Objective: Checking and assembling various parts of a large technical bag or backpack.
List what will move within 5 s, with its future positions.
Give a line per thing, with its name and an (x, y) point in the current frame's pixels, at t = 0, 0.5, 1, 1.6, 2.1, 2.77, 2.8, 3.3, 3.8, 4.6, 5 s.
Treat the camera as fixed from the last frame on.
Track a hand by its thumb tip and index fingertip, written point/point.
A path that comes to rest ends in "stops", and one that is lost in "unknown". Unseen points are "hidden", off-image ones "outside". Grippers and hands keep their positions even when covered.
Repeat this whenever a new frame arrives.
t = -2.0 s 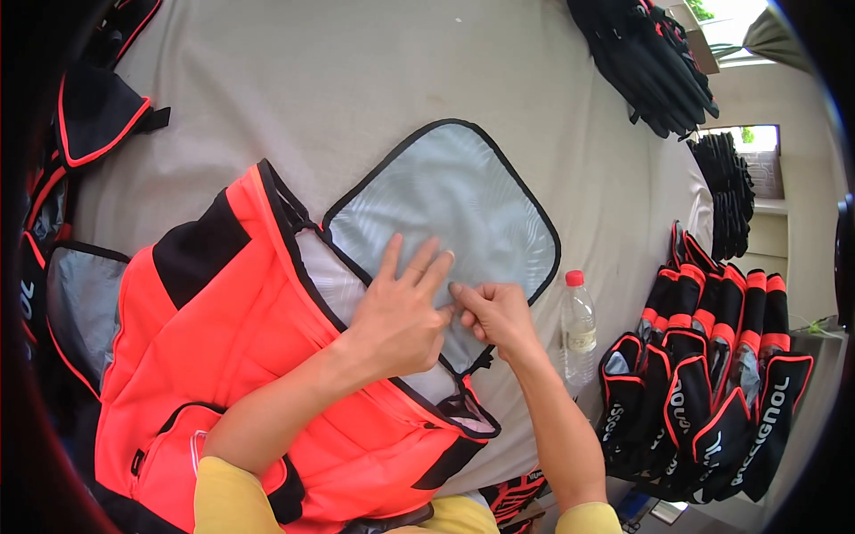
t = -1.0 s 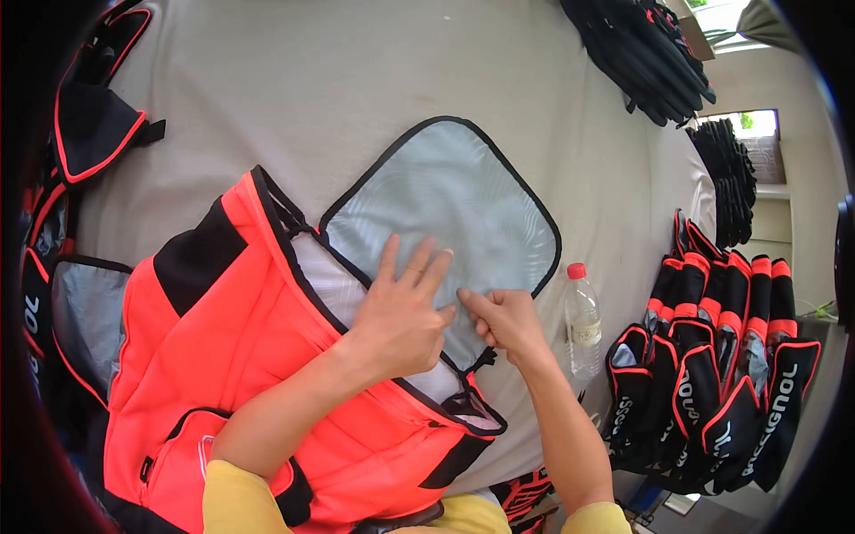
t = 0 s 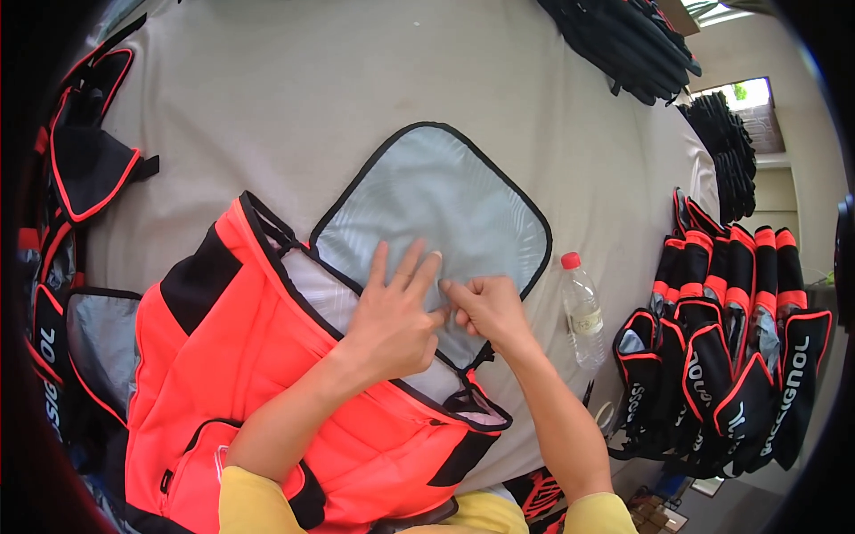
neon red backpack with grey-lined open flap: (301, 380) (296, 380) (302, 382) (333, 382) (307, 384) (305, 386) (306, 386) (306, 385) (310, 387) (287, 384) (294, 389)
small clear bottle with red cap: (583, 310) (583, 310) (583, 310) (578, 301) (498, 328) (543, 328) (544, 328) (542, 326) (570, 315) (642, 311) (642, 311)
left hand: (424, 331)/(446, 311) (424, 335)/(446, 313) (419, 334)/(441, 313) (410, 322)/(442, 302) (412, 319)/(443, 296) (418, 321)/(448, 300) (418, 321)/(448, 300) (411, 322)/(450, 301) (412, 319)/(445, 301) (424, 321)/(454, 302) (420, 322)/(453, 303)
right hand: (446, 282)/(459, 312) (455, 288)/(466, 317) (456, 295)/(472, 322) (565, 322)/(602, 296) (506, 359)/(527, 309) (528, 345)/(571, 323) (527, 345)/(571, 323) (528, 343)/(571, 323) (551, 334)/(589, 315) (564, 355)/(596, 343) (511, 387)/(533, 366)

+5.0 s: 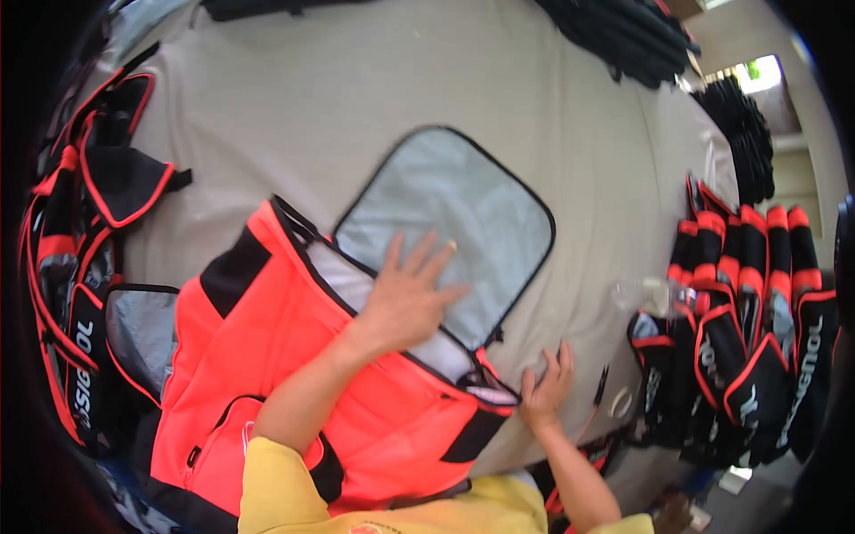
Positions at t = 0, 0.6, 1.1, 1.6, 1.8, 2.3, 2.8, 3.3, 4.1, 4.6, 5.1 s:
neon red backpack with grey-lined open flap: (321, 367) (317, 381) (314, 437) (316, 452) (318, 456) (328, 479) (311, 428) (316, 406) (312, 465) (313, 451) (307, 451)
left hand: (435, 306)/(465, 288) (426, 293)/(455, 280) (259, 524)/(247, 506) outside/(279, 532) outside outside (424, 434)/(399, 427) (422, 427)/(408, 427) outside outside outside
right hand: (528, 373)/(548, 352) (523, 363)/(543, 344) (532, 344)/(552, 327) (417, 477)/(423, 472) (452, 478)/(460, 476) (499, 480)/(509, 463) (497, 478)/(504, 460) (440, 446)/(455, 425) (465, 442)/(473, 421) (402, 465)/(413, 454) (435, 463)/(440, 454)

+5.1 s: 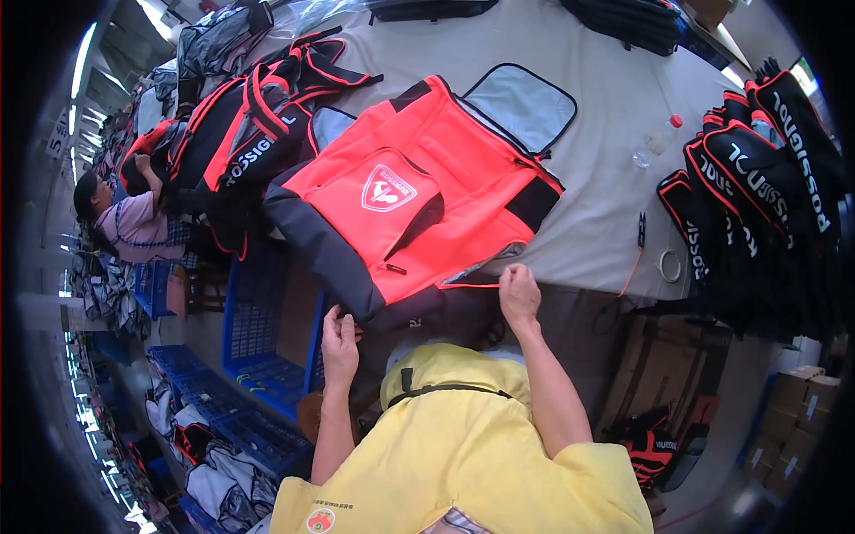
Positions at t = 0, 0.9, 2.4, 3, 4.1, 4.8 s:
neon red backpack with grey-lined open flap: (417, 194) (394, 170) (446, 148) (435, 153) (441, 156) (454, 150)
left hand: (348, 317)/(343, 307) (306, 174)/(333, 169) (371, 221)/(358, 199) (372, 232)/(358, 208) stops
right hand: (505, 269)/(510, 270) (551, 366)/(555, 360) (490, 247)/(516, 224) (396, 248)/(413, 243) (513, 378)/(545, 383) (457, 240)/(464, 247)

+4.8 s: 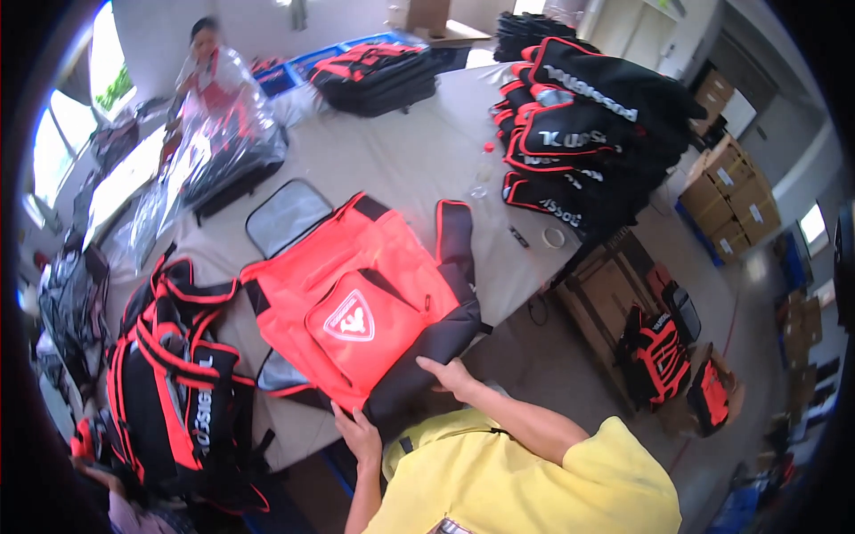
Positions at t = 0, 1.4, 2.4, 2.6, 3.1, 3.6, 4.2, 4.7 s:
neon red backpack with grey-lined open flap: (358, 300) (621, 102) hidden hidden hidden hidden hidden hidden
black backpack with neon red straps: (167, 394) (167, 394) (161, 406) (159, 406) (227, 410) (337, 353) (338, 322) (329, 278)
left hand: (357, 410)/(330, 402) (436, 310)/(428, 313) (201, 493)/(222, 486) (180, 468)/(201, 462) (275, 343)/(271, 332) (401, 392)/(428, 380) (390, 361)/(416, 360) (430, 529)/outside
right hand: (419, 359)/(423, 360) (667, 143)/(659, 150) (455, 152)/(447, 150) (469, 196)/(466, 191) (426, 276)/(424, 269) (429, 310)/(427, 308) (440, 292)/(439, 291) (428, 274)/(427, 276)

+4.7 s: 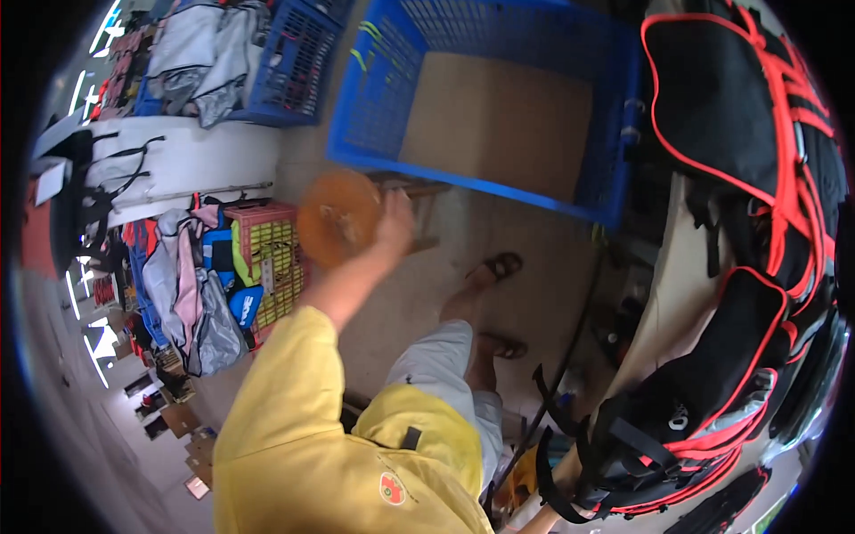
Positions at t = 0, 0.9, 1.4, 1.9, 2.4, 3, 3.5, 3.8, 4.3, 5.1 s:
black backpack with neon red straps: (695, 407) (670, 411) (663, 414) (651, 457) (668, 454) (691, 427) stops
round wooden stool: (341, 218) (375, 330) hidden hidden hidden hidden hidden hidden hidden hidden
left hand: (405, 227)/(408, 204) (412, 322)/(408, 311) (459, 308)/(457, 296) (463, 274)/(462, 261) (531, 315)/(532, 306) (533, 302)/(538, 294) (512, 377)/(518, 368) (514, 369)/(518, 363) (518, 365)/(523, 358) (518, 266)/(515, 262)
right hand: (609, 487)/(609, 474) (568, 495)/(573, 481) (542, 496)/(547, 487) (569, 490)/(565, 477) (590, 492)/(586, 478) (589, 486)/(591, 477) (566, 516)/(573, 508) outside outside (606, 341)/(611, 348)

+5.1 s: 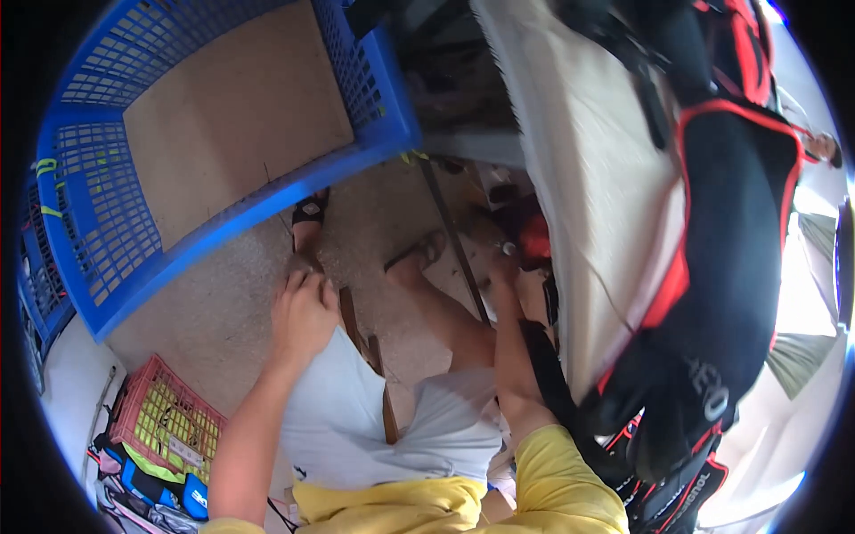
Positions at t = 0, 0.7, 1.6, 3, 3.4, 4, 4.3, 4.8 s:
large drink bottle with green handle: hidden hidden (452, 489) outside hidden hidden hidden hidden
small white bottle cap: hidden hidden (510, 484) outside (571, 460) (561, 461) (559, 469) (556, 454)
left hand: (327, 288)/(322, 282) (317, 283)/(311, 277) (452, 464)/(450, 452) outside unknown
right hand: (497, 246)/(507, 247) (492, 265)/(508, 268) (481, 525)/(515, 502) outside (569, 467)/(586, 445) (551, 472)/(572, 448) (549, 478)/(571, 457) (546, 462)/(569, 443)

